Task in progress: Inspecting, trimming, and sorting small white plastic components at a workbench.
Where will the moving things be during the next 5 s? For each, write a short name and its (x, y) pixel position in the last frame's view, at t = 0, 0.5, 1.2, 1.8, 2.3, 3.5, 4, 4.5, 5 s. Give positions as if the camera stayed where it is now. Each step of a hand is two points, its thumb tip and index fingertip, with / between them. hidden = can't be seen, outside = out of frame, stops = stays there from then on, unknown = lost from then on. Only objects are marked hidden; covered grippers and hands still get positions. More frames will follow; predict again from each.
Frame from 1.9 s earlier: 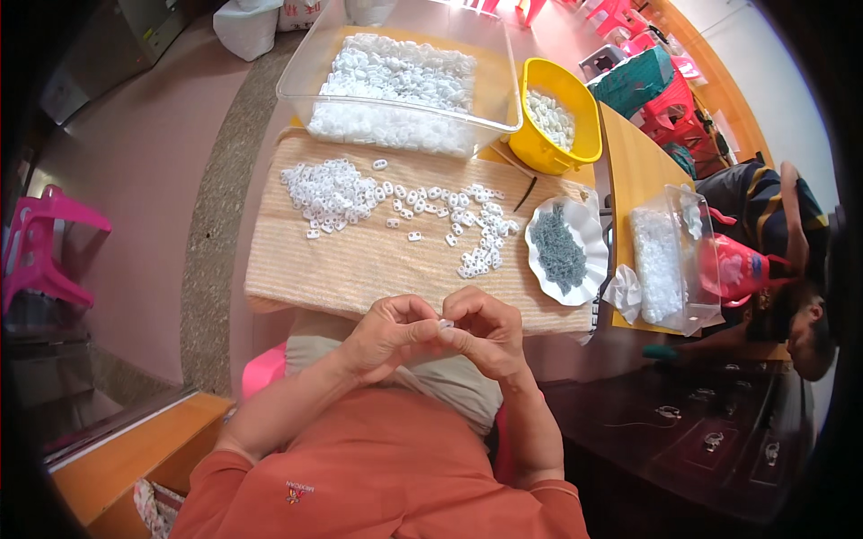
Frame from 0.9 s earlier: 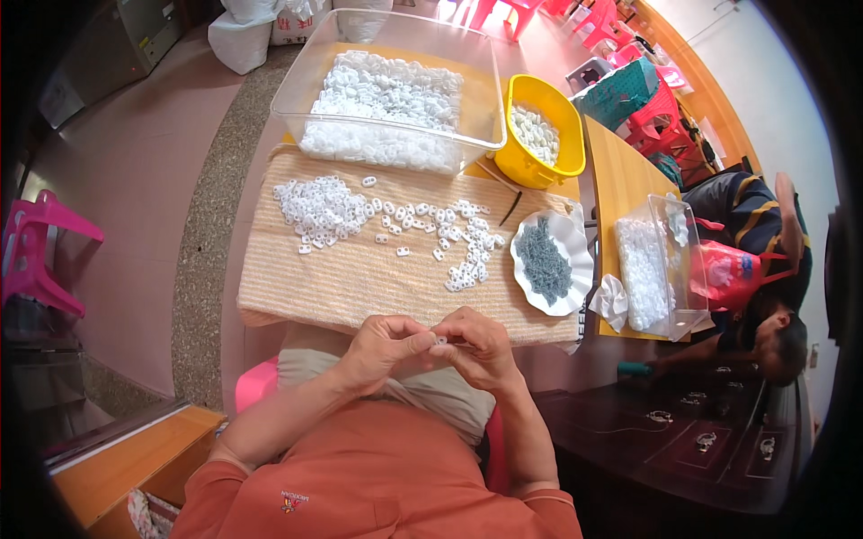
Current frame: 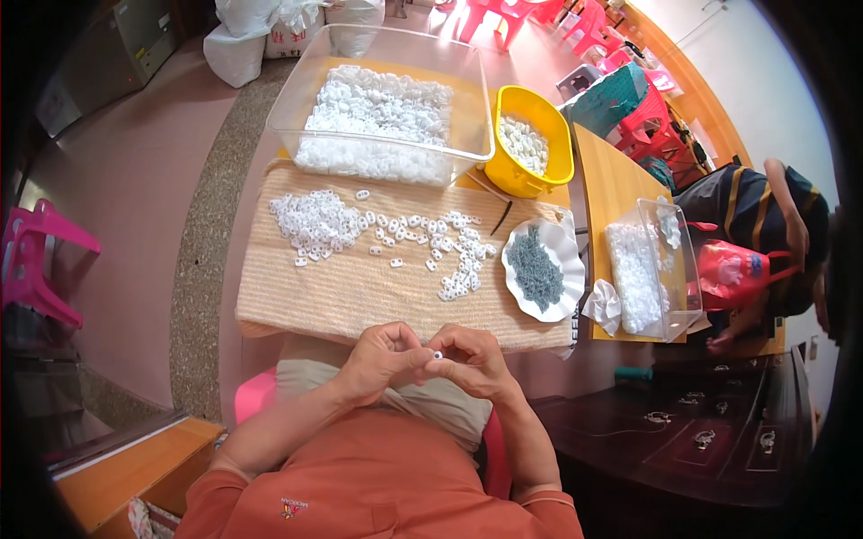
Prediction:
small white plastic component: (437, 356) (485, 292) (512, 260) (510, 267) hidden hidden hidden hidden hidden
small white plastic housing: hidden hidden hidden hidden hidden (424, 326) (424, 334) (421, 342) (423, 345)
right hand: (430, 367)/(428, 355) (477, 298)/(480, 288) (508, 266)/(507, 259) (505, 269)/(507, 263) (556, 147)/(564, 136) (435, 327)/(432, 323) (435, 346)/(430, 335) (541, 325)/(550, 312) (539, 324)/(546, 309)

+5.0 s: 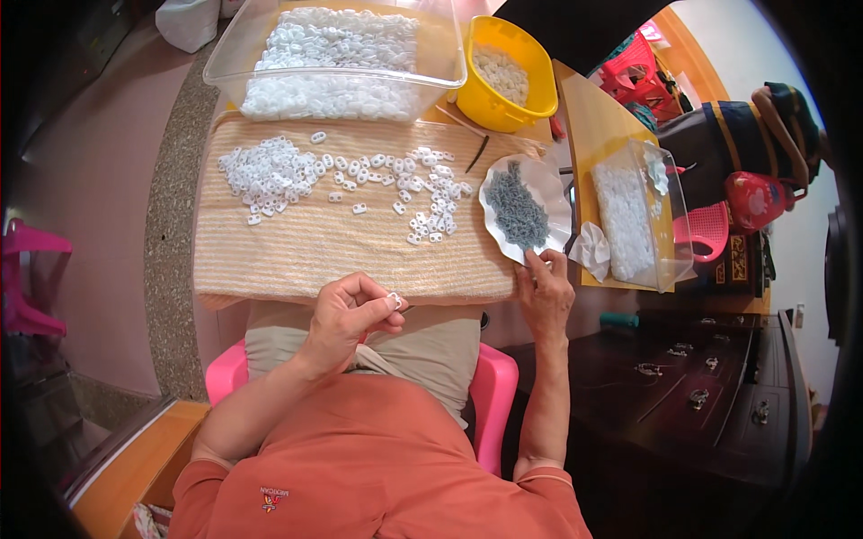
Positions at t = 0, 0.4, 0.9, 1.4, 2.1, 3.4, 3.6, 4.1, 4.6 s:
small white plastic housing: (395, 300) (395, 301) (397, 303) (401, 303) (422, 313) hidden hidden hidden hidden
left hand: (390, 299)/(391, 301) (391, 300)/(389, 302) (393, 302)/(392, 303) (393, 303)/(396, 299) (417, 320)/(416, 313) (410, 321)/(407, 315) (408, 317)/(405, 313) (407, 314)/(404, 315) (399, 304)/(406, 307)
right hand: (525, 270)/(531, 253) (524, 269)/(530, 259) (530, 268)/(532, 262) (534, 259)/(537, 262) (431, 313)/(428, 322) (422, 317)/(419, 315) (435, 304)/(434, 299) (504, 249)/(505, 243) (411, 312)/(406, 298)

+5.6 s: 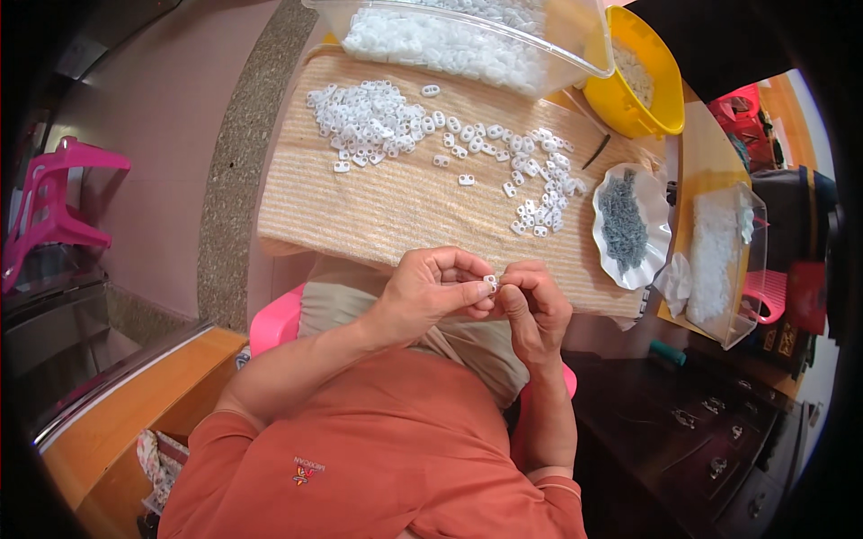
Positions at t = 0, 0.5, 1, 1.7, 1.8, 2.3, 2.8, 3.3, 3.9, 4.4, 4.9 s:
small white plastic housing: (489, 282) (490, 283) (489, 283) (486, 277) (487, 277) (485, 276) (482, 264) (477, 261) stops
left hand: (484, 284)/(491, 274) (485, 286)/(492, 277) (482, 288)/(491, 278) (484, 282)/(489, 274) (485, 279)/(489, 271) (483, 276)/(487, 270) (475, 266)/(481, 259) (471, 263)/(475, 254) (472, 261)/(475, 254) unknown
right hand: (503, 296)/(505, 286) (500, 296)/(503, 285) (496, 297)/(497, 286) (488, 293)/(487, 293) (491, 289)/(490, 288) (498, 280)/(494, 281) (530, 221)/(532, 220) (522, 160)/(527, 149) (534, 175)/(530, 158) (526, 197)/(526, 180) (507, 152)/(522, 151)

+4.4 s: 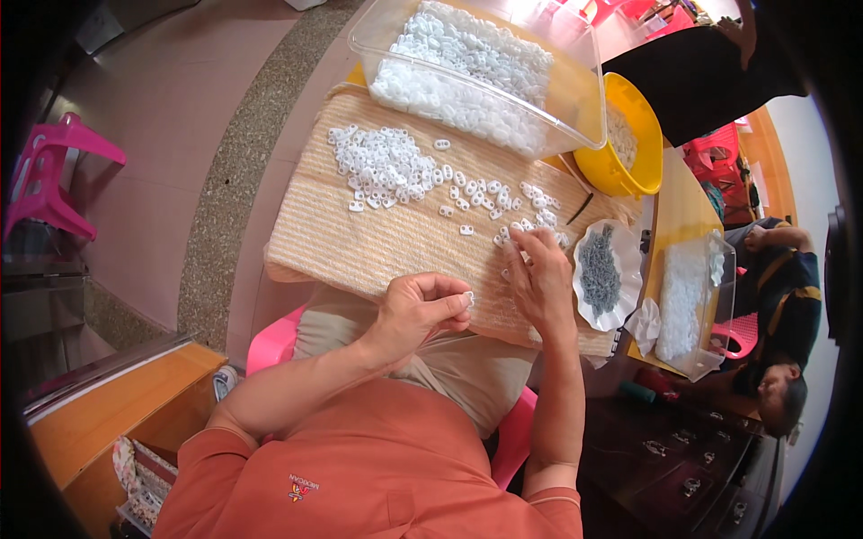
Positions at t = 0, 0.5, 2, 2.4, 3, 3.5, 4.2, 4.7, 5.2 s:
white two-hole plastic cover: hidden hidden (498, 294) (483, 304) (476, 311) (473, 308) (481, 304) stops
right hand: (517, 248)/(518, 233) (503, 207)/(515, 206) (498, 302)/(500, 287) (482, 313)/(485, 295) (475, 319)/(470, 303) (474, 313)/(473, 303) (479, 316)/(480, 292) (484, 314)/(486, 291) (485, 316)/(487, 292)

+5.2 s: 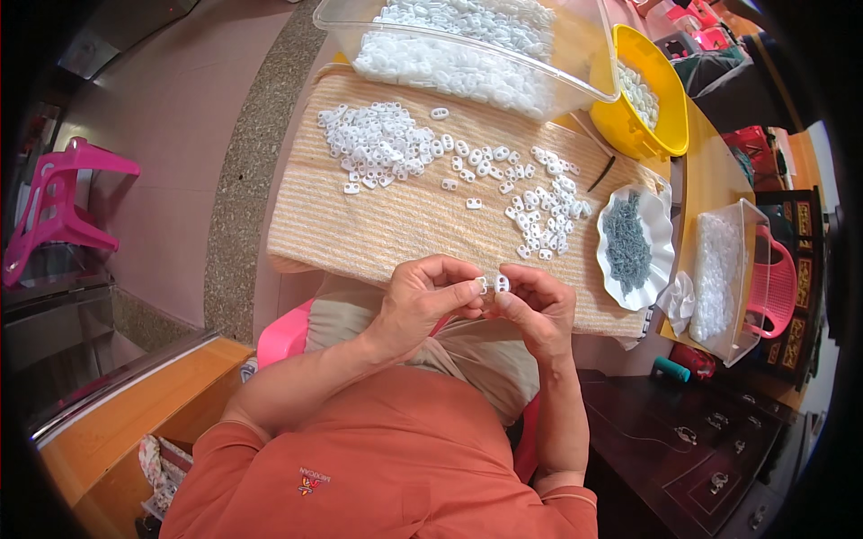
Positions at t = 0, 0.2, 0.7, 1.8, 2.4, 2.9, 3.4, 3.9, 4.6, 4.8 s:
small white plastic housing: (482, 285) (482, 286) (482, 287) (490, 297) (487, 305) (491, 303) hidden hidden hidden hidden
white two-hole plastic cover: (502, 283) (502, 285) (498, 287) (500, 296) (494, 304) (495, 302) (564, 252) hidden hidden hidden
right hand: (501, 296)/(503, 270) (502, 296)/(504, 270) (498, 301)/(499, 274) (497, 309)/(501, 280) (482, 320)/(487, 290) (485, 315)/(487, 288) (561, 260)/(563, 251) (581, 211)/(583, 198) (530, 229)/(537, 224) (540, 236)/(546, 229)

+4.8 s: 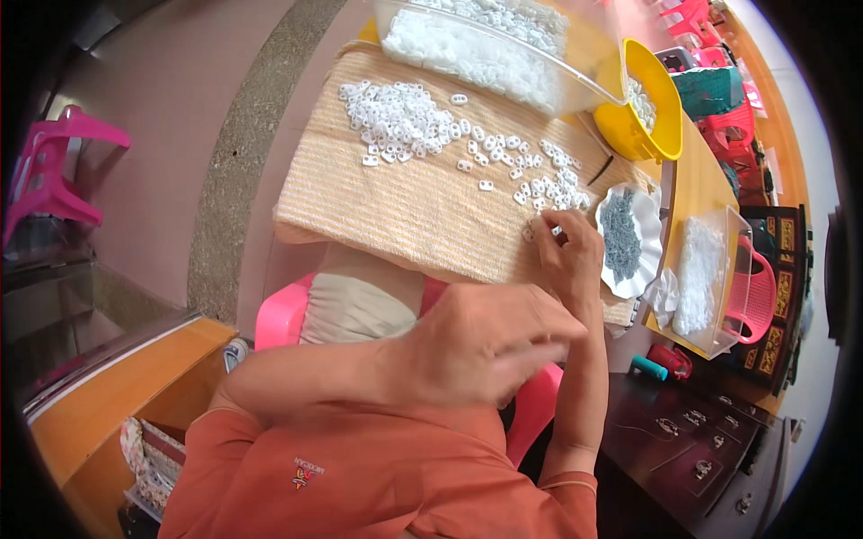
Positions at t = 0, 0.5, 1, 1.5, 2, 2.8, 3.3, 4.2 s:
small white oval plastic shell: hidden hidden (492, 226) (482, 239) (485, 247) (488, 252) (491, 259) (499, 273)
left hand: (551, 347)/(575, 332) (499, 268)/(508, 254) (486, 231)/(498, 226) (479, 242)/(488, 239) (484, 250)/(492, 246) (486, 255)/(494, 252) (488, 261)/(495, 258) (496, 274)/(503, 263)
right hand: (545, 223)/(550, 217) (523, 208)/(528, 202) (497, 241)/(504, 234) (553, 272)/(563, 258) (609, 296)/(625, 286) (611, 296)/(616, 290) (614, 298)/(616, 295) (556, 290)/(555, 293)

